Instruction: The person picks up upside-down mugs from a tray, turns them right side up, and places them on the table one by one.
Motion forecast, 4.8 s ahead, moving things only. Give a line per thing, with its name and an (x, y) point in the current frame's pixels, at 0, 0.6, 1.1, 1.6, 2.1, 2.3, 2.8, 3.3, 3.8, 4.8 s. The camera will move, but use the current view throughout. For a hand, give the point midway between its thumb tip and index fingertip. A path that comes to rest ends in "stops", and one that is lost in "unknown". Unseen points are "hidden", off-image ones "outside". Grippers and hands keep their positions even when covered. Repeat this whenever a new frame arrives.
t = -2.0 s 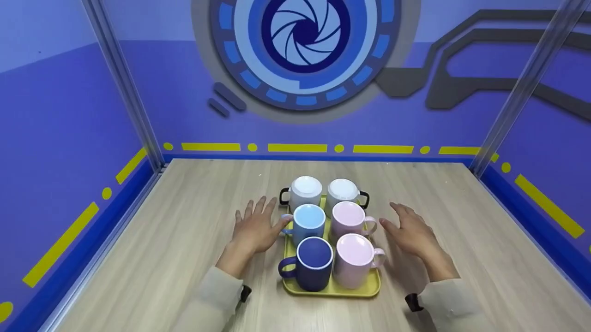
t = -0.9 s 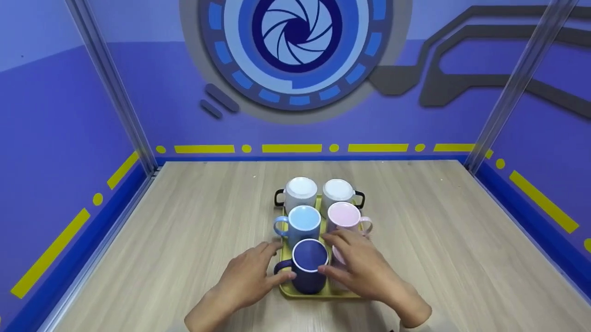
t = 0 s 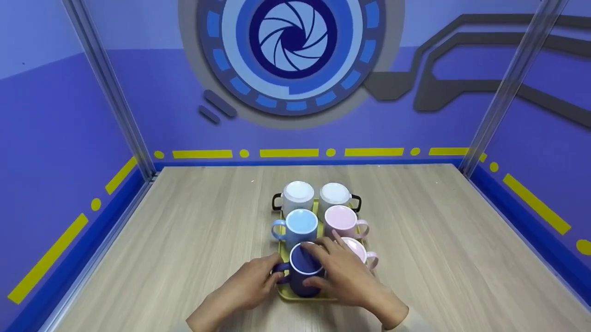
dark blue mug: (305, 269) (302, 267) (310, 256) (324, 245) (336, 244) (337, 246) (337, 249) (340, 248) (339, 251) (338, 245)
left hand: (286, 276) (285, 269) (290, 257) (302, 246) (313, 242) (314, 242) (316, 242) (318, 258) (316, 265) (313, 260)
right hand: (306, 265) (304, 259) (315, 244) (333, 240) (342, 238) (343, 240) (342, 242) (346, 236) (346, 235) (357, 231)

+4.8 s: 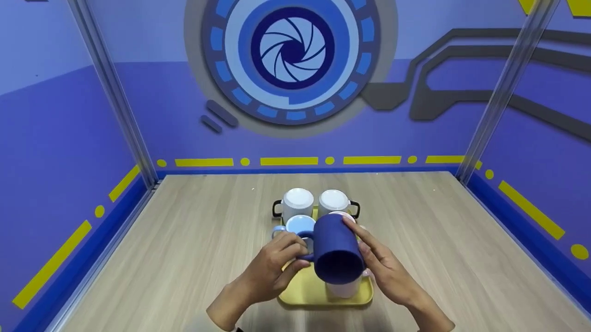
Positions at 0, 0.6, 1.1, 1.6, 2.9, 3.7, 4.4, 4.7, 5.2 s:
dark blue mug: (337, 249) (338, 247) (341, 244) (338, 248) (334, 250) (330, 251) (323, 245) (308, 232) (282, 211)
left hand: (313, 263) (313, 254) (314, 249) (320, 246) (314, 247) (311, 247) (304, 242) (291, 231) (264, 220)
right hand: (355, 235) (347, 252) (343, 251) (342, 254) (362, 255) (371, 272) (369, 283) stops

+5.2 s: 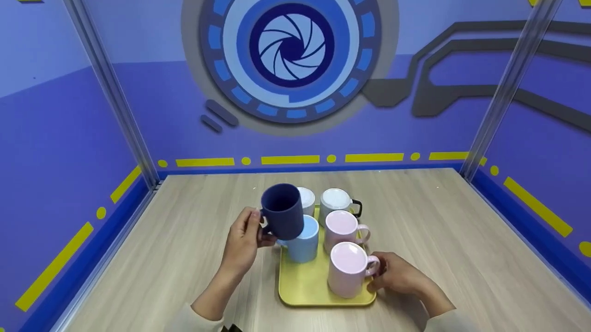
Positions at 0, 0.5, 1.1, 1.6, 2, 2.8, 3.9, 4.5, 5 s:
dark blue mug: (283, 211) (263, 201) (247, 202) (240, 206) (238, 208) stops
left hand: (264, 220) (248, 214) (241, 215) (237, 216) (235, 217) (235, 219) (233, 226) (286, 251) (325, 270)
right hand: (370, 282) (370, 282) (370, 282) (370, 282) (370, 282) (370, 282) (371, 282) (372, 281) (375, 267)

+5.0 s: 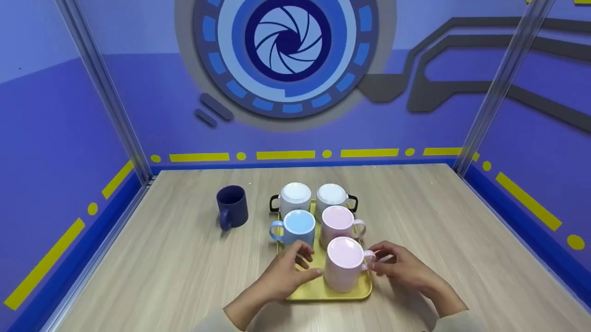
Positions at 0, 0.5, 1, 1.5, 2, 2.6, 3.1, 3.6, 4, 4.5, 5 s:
large pink mug: (344, 264) (344, 264) (344, 263) (345, 262) (339, 262) (327, 264) (325, 267) (326, 265) (328, 263) stops
left hand: (321, 265) (341, 268) (345, 266) (346, 265) (340, 262) (329, 263) (326, 266) (327, 268) (321, 266) (327, 271) (327, 268)
right hand: (371, 262) (367, 259) (367, 262) (369, 260) (366, 260) (356, 262) (350, 266) (350, 260) stops

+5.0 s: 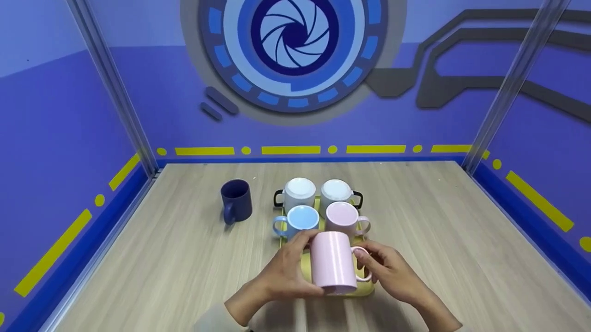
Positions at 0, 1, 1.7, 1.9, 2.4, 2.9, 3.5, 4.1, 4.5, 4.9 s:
large pink mug: (333, 263) (329, 265) (329, 267) (329, 265) (332, 259) (332, 261) (334, 261) (336, 260) (342, 256) (359, 239)
left hand: (330, 264) (327, 255) (327, 245) (327, 243) (337, 260) (336, 258) (310, 262) (291, 261) (285, 261) (286, 263)
right hand: (356, 256) (358, 278) (359, 274) (360, 271) (360, 260) (355, 261) (359, 261) (361, 261) (367, 257) (382, 244)

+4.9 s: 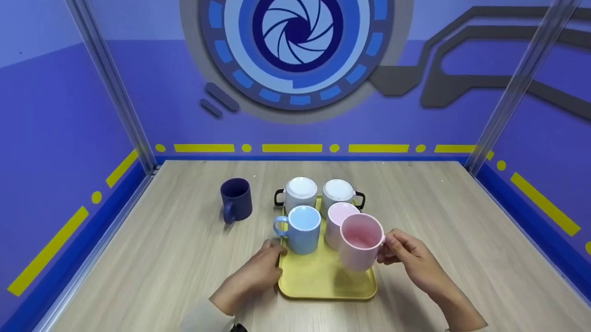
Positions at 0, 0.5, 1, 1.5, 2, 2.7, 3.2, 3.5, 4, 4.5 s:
large pink mug: (361, 242) (387, 224) (410, 210) (405, 204) (394, 199) (385, 194) stops
left hand: (286, 264) (287, 264) (287, 263) (287, 263) (287, 263) (287, 263) (287, 263) (287, 263) (286, 256) (280, 246)
right hand: (385, 246) (412, 231) (429, 221) (417, 217) (402, 211) (392, 209) (390, 209) (392, 211) (403, 218) (392, 230)

